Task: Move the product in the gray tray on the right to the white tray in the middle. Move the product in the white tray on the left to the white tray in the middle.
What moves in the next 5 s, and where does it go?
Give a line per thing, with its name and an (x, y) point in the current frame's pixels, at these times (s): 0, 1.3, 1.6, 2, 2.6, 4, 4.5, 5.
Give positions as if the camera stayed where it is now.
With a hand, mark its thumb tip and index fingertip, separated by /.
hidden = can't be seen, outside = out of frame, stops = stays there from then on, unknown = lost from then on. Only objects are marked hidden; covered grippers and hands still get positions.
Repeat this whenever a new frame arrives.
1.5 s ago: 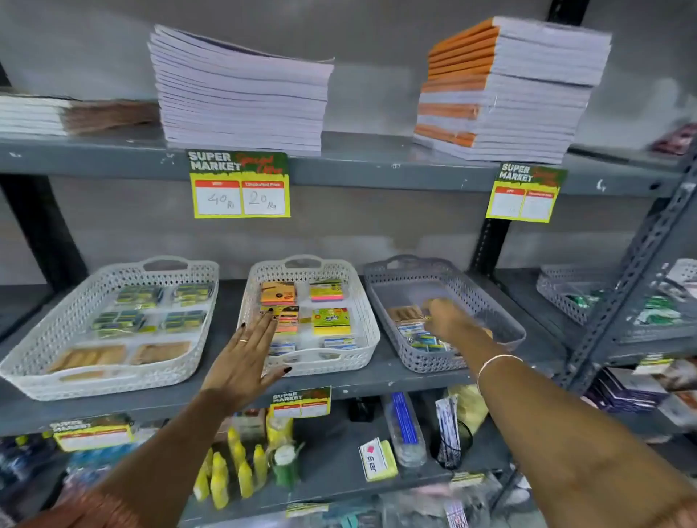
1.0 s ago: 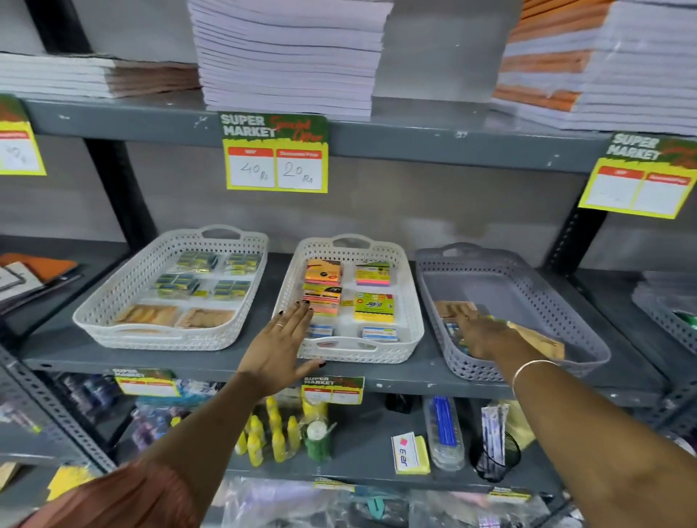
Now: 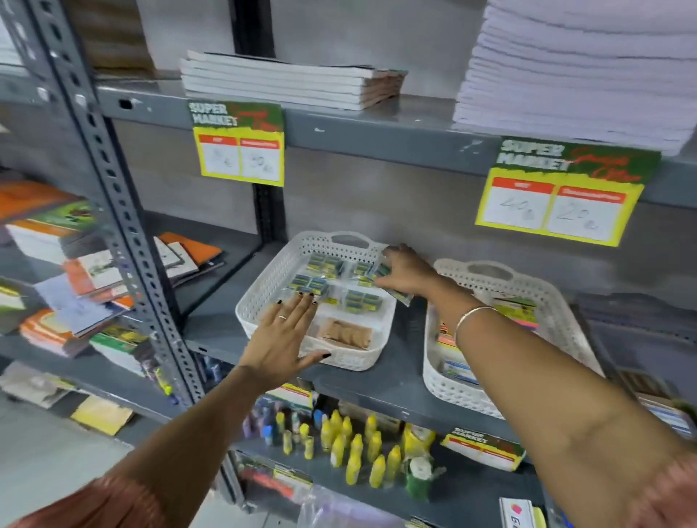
clear pack of small green boxes: (388, 279) (359, 301) stops
clear plastic box with blue label: hidden hidden hidden outside (616, 412) (465, 375) stops
brown wooden box with round pieces: (642, 384) (642, 384) (642, 384) (642, 384) (642, 384) (641, 351) (364, 258) (276, 307)
left hand: (332, 341)/(310, 307) (442, 354)/(416, 306) (509, 389)/(478, 344) (509, 396)/(480, 339) (501, 392)/(473, 334) (501, 389)/(475, 328) (290, 326)/(266, 284) (274, 340)/(259, 295)
right hand: (372, 283)/(382, 259) (521, 295)/(532, 263) (658, 404)/(652, 371) (672, 421)/(670, 385) (552, 399)/(547, 371) (637, 348)/(649, 342) (350, 258)/(370, 262) (266, 315)/(295, 297)

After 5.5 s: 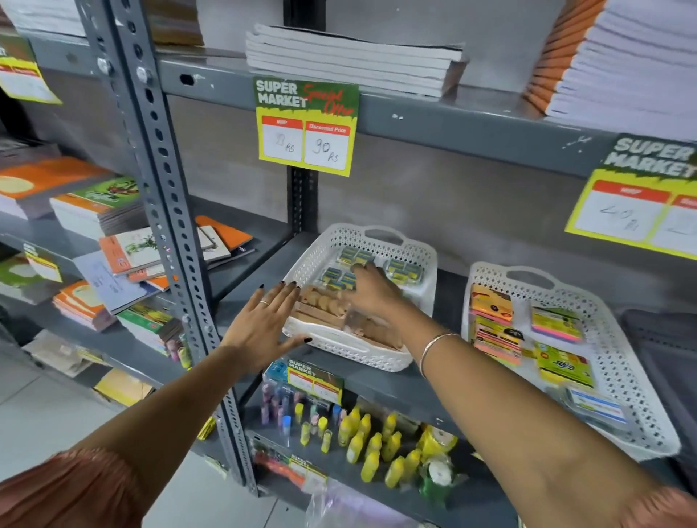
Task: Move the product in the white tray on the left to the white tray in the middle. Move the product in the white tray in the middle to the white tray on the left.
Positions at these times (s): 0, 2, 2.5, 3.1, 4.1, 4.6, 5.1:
light wooden box with round pieces: hidden outside (520, 276) (371, 324) (386, 327) stops
left hand: (312, 333)/(295, 283) (535, 414)/(502, 355) (403, 348)/(371, 301) (349, 353)/(320, 307) (517, 411)/(492, 345) (527, 420)/(500, 354) (500, 421)/(461, 342)
right hand: (340, 292)/(352, 271) outside (500, 288)/(513, 270) (359, 336)/(382, 307) (678, 387)/outside outside outside

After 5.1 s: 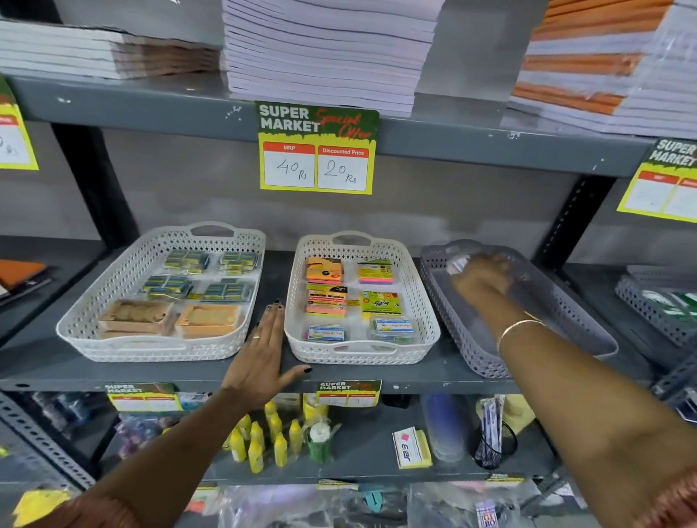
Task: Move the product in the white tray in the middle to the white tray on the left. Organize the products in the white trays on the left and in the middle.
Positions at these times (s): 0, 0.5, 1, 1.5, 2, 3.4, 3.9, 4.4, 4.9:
clear plastic box with blue label: (460, 265) (321, 319) (330, 326) (330, 326) (330, 326) (330, 326) (330, 326) (333, 326) (324, 323)
green sticky note pack: (508, 317) (508, 317) (508, 317) (508, 316) (496, 326) (379, 301) stops
left hand: (313, 365)/(282, 310) (301, 379)/(279, 329) (303, 372)/(276, 319) (344, 340)/(320, 291) (345, 339)/(320, 294) (341, 335)/(320, 291) (342, 329)/(321, 286) (323, 340)/(330, 313) (334, 298)/(325, 270)
right hand: (447, 271)/(477, 257) (320, 333)/(327, 314) (347, 289)/(357, 280) (475, 324)/(507, 306) (470, 320)/(497, 317) (364, 318)/(359, 284) (364, 297)/(367, 267) (387, 340)/(371, 309) (380, 294)/(383, 270)

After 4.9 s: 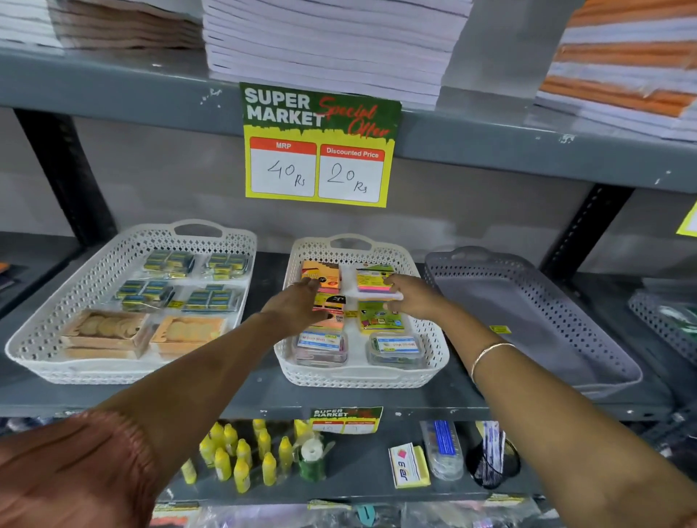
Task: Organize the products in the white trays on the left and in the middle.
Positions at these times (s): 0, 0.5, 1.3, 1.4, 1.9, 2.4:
light wooden box with round pieces: (188, 333) (188, 333) (188, 333) (180, 335) (181, 333) (217, 336)
left hand: (331, 312)/(322, 279) (319, 326)/(327, 290) (114, 349)/(129, 283) (103, 355)/(127, 296) (97, 359)/(132, 309) (132, 301)/(137, 272)
right hand: (382, 307)/(386, 280) (376, 334)/(371, 294) (194, 341)/(194, 295) (182, 358)/(177, 310) (179, 356)/(178, 313) (205, 319)/(212, 295)

